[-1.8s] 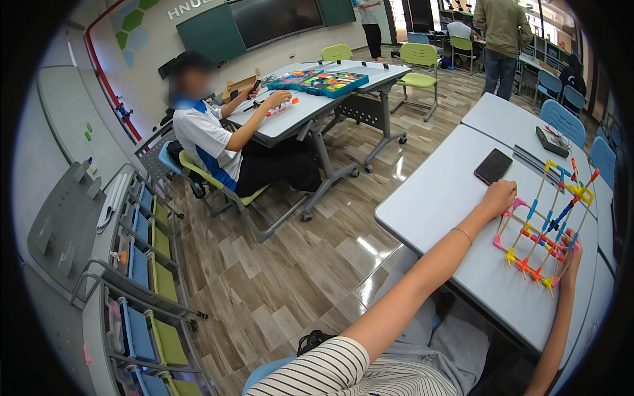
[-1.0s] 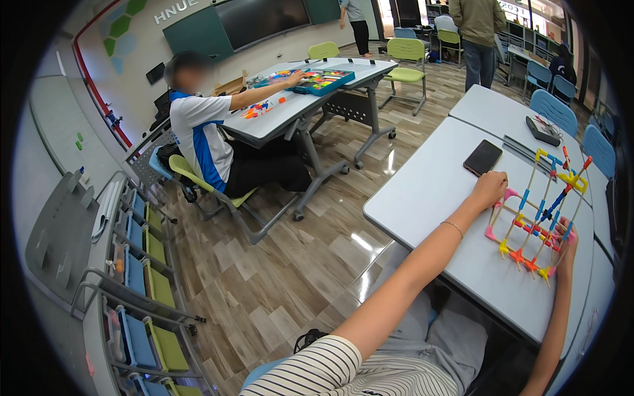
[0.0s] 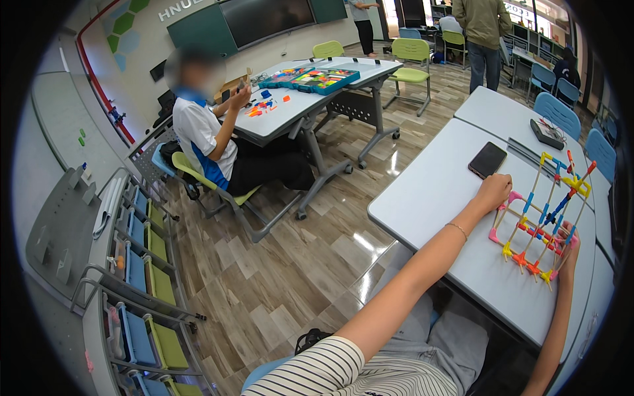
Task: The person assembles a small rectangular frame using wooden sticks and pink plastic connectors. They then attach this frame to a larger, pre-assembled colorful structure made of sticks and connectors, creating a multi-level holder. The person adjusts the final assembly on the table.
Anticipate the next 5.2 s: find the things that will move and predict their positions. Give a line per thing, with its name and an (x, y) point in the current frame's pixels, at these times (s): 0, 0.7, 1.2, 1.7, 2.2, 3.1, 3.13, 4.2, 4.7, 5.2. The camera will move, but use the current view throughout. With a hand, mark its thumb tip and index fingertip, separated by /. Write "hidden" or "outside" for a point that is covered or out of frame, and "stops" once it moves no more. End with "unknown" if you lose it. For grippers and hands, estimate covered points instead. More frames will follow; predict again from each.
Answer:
right hand: (571, 223)/(564, 223) (566, 227)/(560, 225) (565, 225)/(560, 222) (563, 222)/(558, 221) (565, 222)/(559, 221) (564, 226)/(559, 223) (564, 225)/(559, 223) (575, 223)/(567, 235) stops

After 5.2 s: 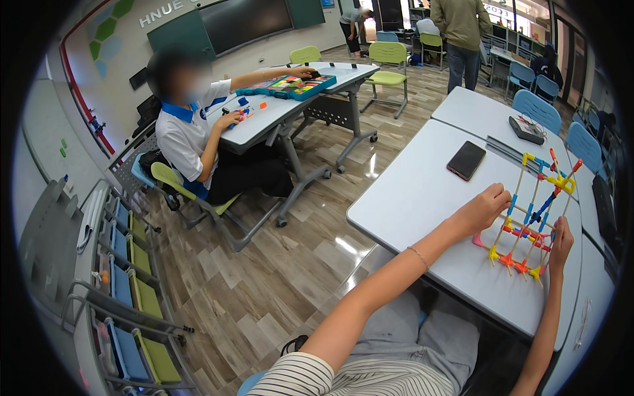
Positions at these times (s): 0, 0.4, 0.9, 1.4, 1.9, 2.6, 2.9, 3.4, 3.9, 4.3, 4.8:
left hand: (504, 205)/(506, 203) (506, 205)/(506, 203) (505, 203)/(506, 199) (503, 195)/(502, 191) (497, 185)/(494, 200) (498, 190)/(495, 204) (500, 192)/(487, 204) (498, 189)/(493, 204) stops
right hand: (562, 220)/(555, 230) (561, 221)/(555, 232) (561, 219)/(553, 232) (559, 217)/(550, 231) (563, 217)/(543, 226) (562, 223)/(550, 237) (563, 222)/(552, 238) (563, 224)/(550, 231) (562, 224)/(549, 227) (567, 219)/(552, 223) (564, 228)/(547, 233)

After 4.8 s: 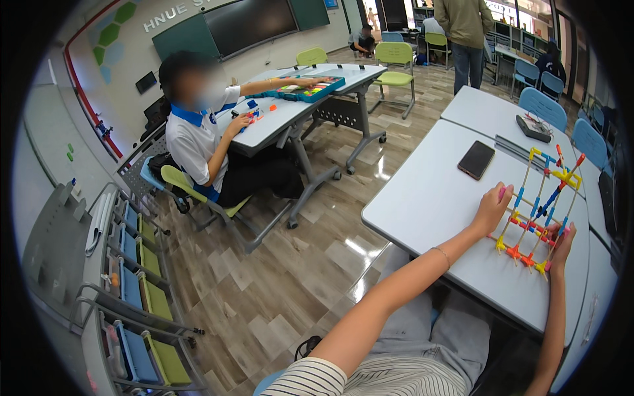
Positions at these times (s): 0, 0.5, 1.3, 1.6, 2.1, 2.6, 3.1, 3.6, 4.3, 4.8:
colorful stick and connector structure: (537, 211) (531, 208) (511, 216) (527, 184) (544, 201) (556, 197) (543, 200) (519, 239) (534, 251) (537, 256)
left hand: (510, 186)/(502, 199) (513, 188)/(503, 200) (500, 183)/(493, 171) (324, 162)/(333, 138) (365, 385)/(394, 354) (376, 382)/(404, 355) (378, 385)/(410, 357) (365, 384)/(381, 371) (372, 382)/(388, 377) (382, 387)/(400, 388)
right hand: (570, 223)/(554, 228) (574, 217)/(560, 221) (572, 220)/(558, 228) (571, 221)/(556, 230) (570, 219)/(555, 229) (569, 221)/(556, 230) (560, 232)/(561, 229) (566, 231)/(567, 226) (574, 238)/(569, 234) (575, 245)/(569, 240)

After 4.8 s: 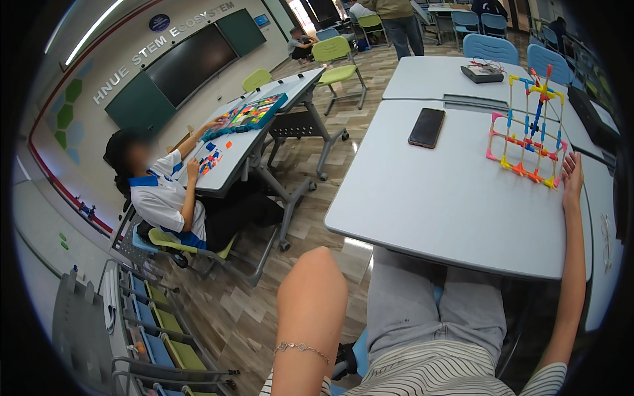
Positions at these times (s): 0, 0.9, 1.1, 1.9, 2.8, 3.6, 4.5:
left hand: outside outside outside outside outside (513, 345)/(518, 348) (493, 313)/(492, 313)
right hand: (578, 153)/(569, 152) (564, 151)/(558, 156) (561, 151)/(558, 155) (558, 150)/(556, 151) (572, 154)/(561, 155) (566, 176)/(563, 175) (576, 182)/(578, 188)

